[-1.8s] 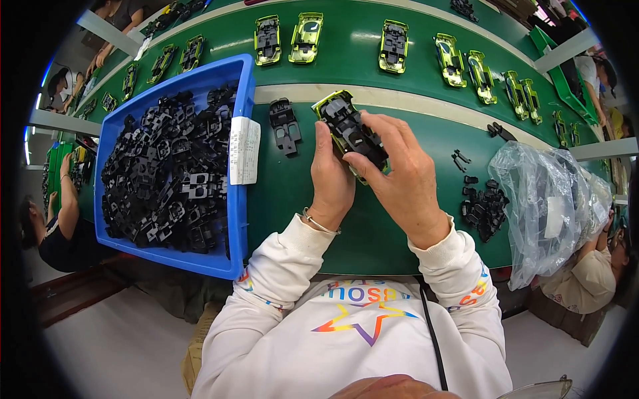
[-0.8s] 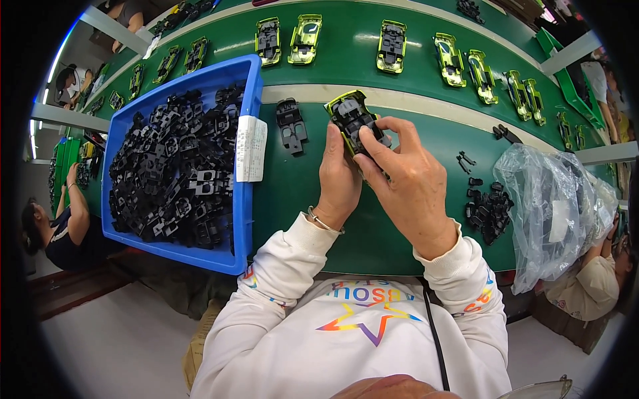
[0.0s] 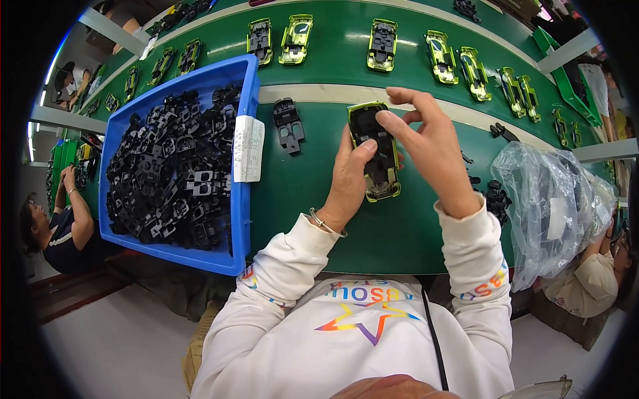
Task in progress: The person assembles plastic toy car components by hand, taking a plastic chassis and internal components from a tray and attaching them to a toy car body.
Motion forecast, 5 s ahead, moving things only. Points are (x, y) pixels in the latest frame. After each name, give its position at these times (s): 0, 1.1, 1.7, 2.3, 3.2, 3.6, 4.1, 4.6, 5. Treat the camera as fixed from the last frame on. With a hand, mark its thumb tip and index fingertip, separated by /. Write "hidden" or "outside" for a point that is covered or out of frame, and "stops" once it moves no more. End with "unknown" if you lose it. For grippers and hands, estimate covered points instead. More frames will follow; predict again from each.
lime green toy car body: (374, 151) (375, 148) (370, 149) (363, 136) (374, 146) (378, 147) (381, 148) (371, 120) (302, 39)
black plastic chassis insert: (374, 146) (375, 144) (370, 146) (362, 133) (373, 141) (377, 142) (381, 143) (370, 116) (301, 37)
small black plastic part: hidden hidden hidden (422, 185) (369, 130) (380, 138) (385, 148) (373, 125) hidden
left hand: (370, 140)/(374, 118) (376, 134)/(377, 120) (369, 137)/(370, 124) (360, 123)/(364, 111) (359, 127)/(373, 114) (368, 133)/(381, 114) (378, 153)/(380, 116) (364, 133)/(359, 107) (338, 127)/(335, 112)
right hand: (385, 114)/(389, 95) (482, 172)/(486, 162) (437, 189)/(439, 184) (433, 196)/(425, 181) (382, 150)/(379, 134) (400, 151)/(389, 137) (397, 149)/(398, 125) (379, 110)/(377, 100) (309, 34)/(316, 31)

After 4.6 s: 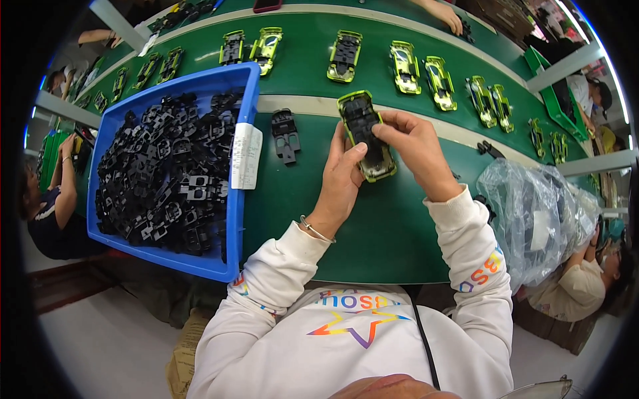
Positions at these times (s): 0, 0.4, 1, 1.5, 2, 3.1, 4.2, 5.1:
lime green toy car body: (366, 136) (302, 50) (288, 51) (271, 52) stops
black plastic chassis insert: (365, 132) (301, 49) (287, 50) (271, 51) stops
lime green toy car body: (266, 50) (266, 50) (264, 49) (318, 42) (356, 171) (328, 156) (337, 148) (336, 148)
black plastic chassis insert: (286, 136) (286, 136) (286, 136) (286, 136) (286, 136) (385, 169) (342, 146) (340, 147)
left hand: (359, 148)/(354, 122) (335, 140)/(331, 126) (347, 147)/(341, 129) (321, 134)/(337, 124) (313, 147)/(345, 134) (299, 134)/(325, 128) (299, 136)/(340, 122) (303, 137)/(341, 124)
right hand: (375, 126)/(372, 116) (310, 46)/(317, 44) (268, 54)/(267, 55) (334, 47)/(320, 45) (366, 112)/(352, 95) (396, 182)/(400, 156) (343, 169)/(356, 143) (342, 169)/(354, 145)

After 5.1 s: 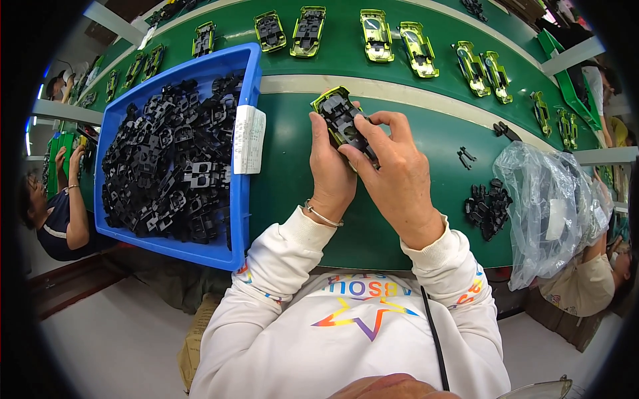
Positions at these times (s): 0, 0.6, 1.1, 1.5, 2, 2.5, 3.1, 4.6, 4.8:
lime green toy car body: (344, 128) (339, 127) (346, 124) (362, 138) (370, 150) (374, 146) (368, 142) (380, 144) (380, 146)
black plastic chassis insert: (346, 126) (340, 123) (345, 119) (362, 133) (374, 146) (380, 144) (372, 139) (381, 140) (380, 142)
small black plastic part: hidden hidden hidden hidden hidden (494, 196) (455, 160) (384, 148) (382, 151)
left hand: (308, 117)/(348, 102) (304, 117)/(338, 99) (324, 115)/(347, 99) (356, 125)/(357, 105) (372, 136)/(372, 116) (379, 130)/(379, 112) (370, 125)/(373, 109) (377, 148)/(378, 108) (376, 150)/(376, 110)
right hand: (350, 150)/(362, 124) (346, 150)/(355, 125) (354, 150)/(358, 122) (379, 124)/(381, 104) (367, 110)/(362, 116) (487, 199)/(492, 184) (462, 161)/(457, 156) (393, 148)/(397, 124) (390, 147)/(391, 124)

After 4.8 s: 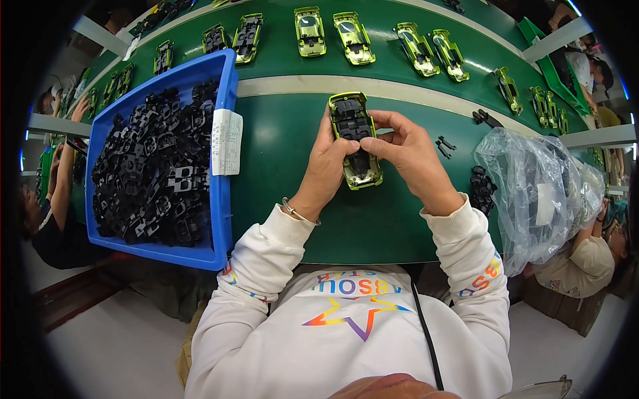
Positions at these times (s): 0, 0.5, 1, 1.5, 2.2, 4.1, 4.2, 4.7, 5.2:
lime green toy car body: (355, 141) (345, 131) (385, 83) (348, 53) (289, 33) (252, 37) stops
black plastic chassis insert: (354, 136) (344, 126) (383, 79) (346, 51) (289, 32) (252, 35) stops
lime green toy car body: (310, 32) (310, 32) (299, 29) (286, 46) (301, 122) (326, 118) (329, 118) (319, 118) (322, 113)
black plastic chassis insert: hidden hidden hidden hidden hidden (338, 127) (342, 114) (335, 114) (330, 114)
small black plastic part: (358, 145) (353, 131) hidden hidden hidden hidden hidden hidden hidden
left hand: (352, 145)/(351, 105) (350, 134)/(332, 95) (301, 37)/(274, 34) (279, 52)/(272, 46) (312, 117)/(305, 104) (302, 109)/(321, 92) (301, 111)/(322, 93) (295, 116)/(318, 96) (297, 116)/(324, 94)
right hand: (365, 140)/(366, 118) (358, 126)/(354, 119) (398, 83)/(393, 81) (363, 52)/(360, 55) (296, 26)/(305, 23) (346, 141)/(348, 118) (356, 125)/(351, 110) (343, 134)/(350, 102) (333, 134)/(346, 101)

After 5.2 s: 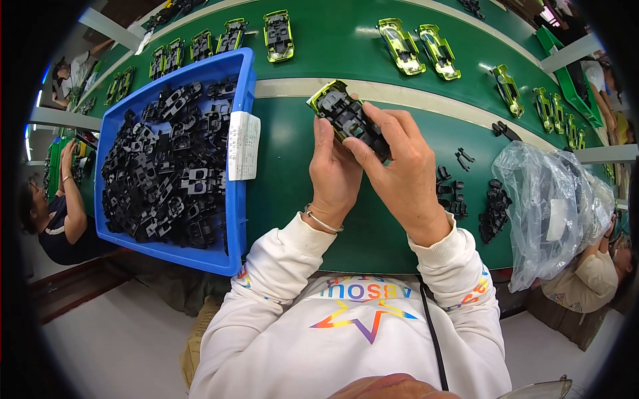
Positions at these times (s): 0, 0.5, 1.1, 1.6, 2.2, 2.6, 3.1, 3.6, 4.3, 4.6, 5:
lime green toy car body: (344, 122) (347, 123) (346, 127) (359, 134) (371, 136) (373, 136) (373, 136) (379, 141) stops
black plastic chassis insert: (351, 122) (351, 123) (345, 122) (359, 130) (371, 132) (372, 133) (372, 133) (378, 137) stops
small black plastic part: hidden hidden hidden hidden (453, 182) (462, 180) (410, 139) (378, 132) (382, 140) (386, 144) (384, 145)
left hand: (317, 122)/(345, 100) (316, 124)/(347, 104) (338, 127)/(348, 108) (361, 123)/(361, 107) (370, 125)/(373, 107) (342, 113)/(373, 103) (347, 113)/(373, 107) (353, 119)/(379, 114) (368, 129)/(380, 111) (376, 141)/(380, 112) (375, 147)/(377, 116)
right hand: (354, 143)/(369, 109) (357, 140)/(363, 110) (356, 148)/(358, 115) (444, 136)/(444, 117) (454, 193)/(459, 177) (459, 184)/(461, 170) (417, 146)/(415, 132) (396, 140)/(393, 134) (401, 149)/(392, 138) (398, 140)/(399, 119) (390, 139)/(391, 125)

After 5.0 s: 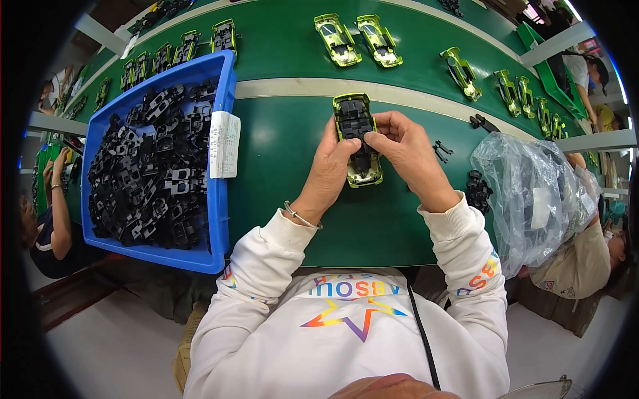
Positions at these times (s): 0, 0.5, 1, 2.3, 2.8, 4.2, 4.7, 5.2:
lime green toy car body: (357, 140) (345, 134) (346, 135) (348, 141) (358, 144) (355, 142) (344, 129) (262, 30)
black plastic chassis insert: (356, 135) (343, 129) (345, 131) (347, 138) (357, 140) (355, 138) (344, 125) (261, 29)
small black plastic part: (361, 141) (348, 134) (348, 133) (350, 135) (361, 141) (359, 143) (348, 131) hidden
left hand: (353, 142)/(355, 113) (340, 135)/(345, 106) (340, 133)/(346, 111) (337, 134)/(344, 110) (352, 149)/(346, 111) (351, 146)/(352, 112) (337, 132)/(334, 102) (322, 124)/(317, 108)
right hand: (367, 134)/(368, 121) (352, 129)/(355, 114) (354, 126)/(355, 118) (363, 148)/(364, 137) (380, 153)/(380, 145) (368, 139)/(370, 116) (354, 121)/(353, 105) (266, 23)/(276, 15)

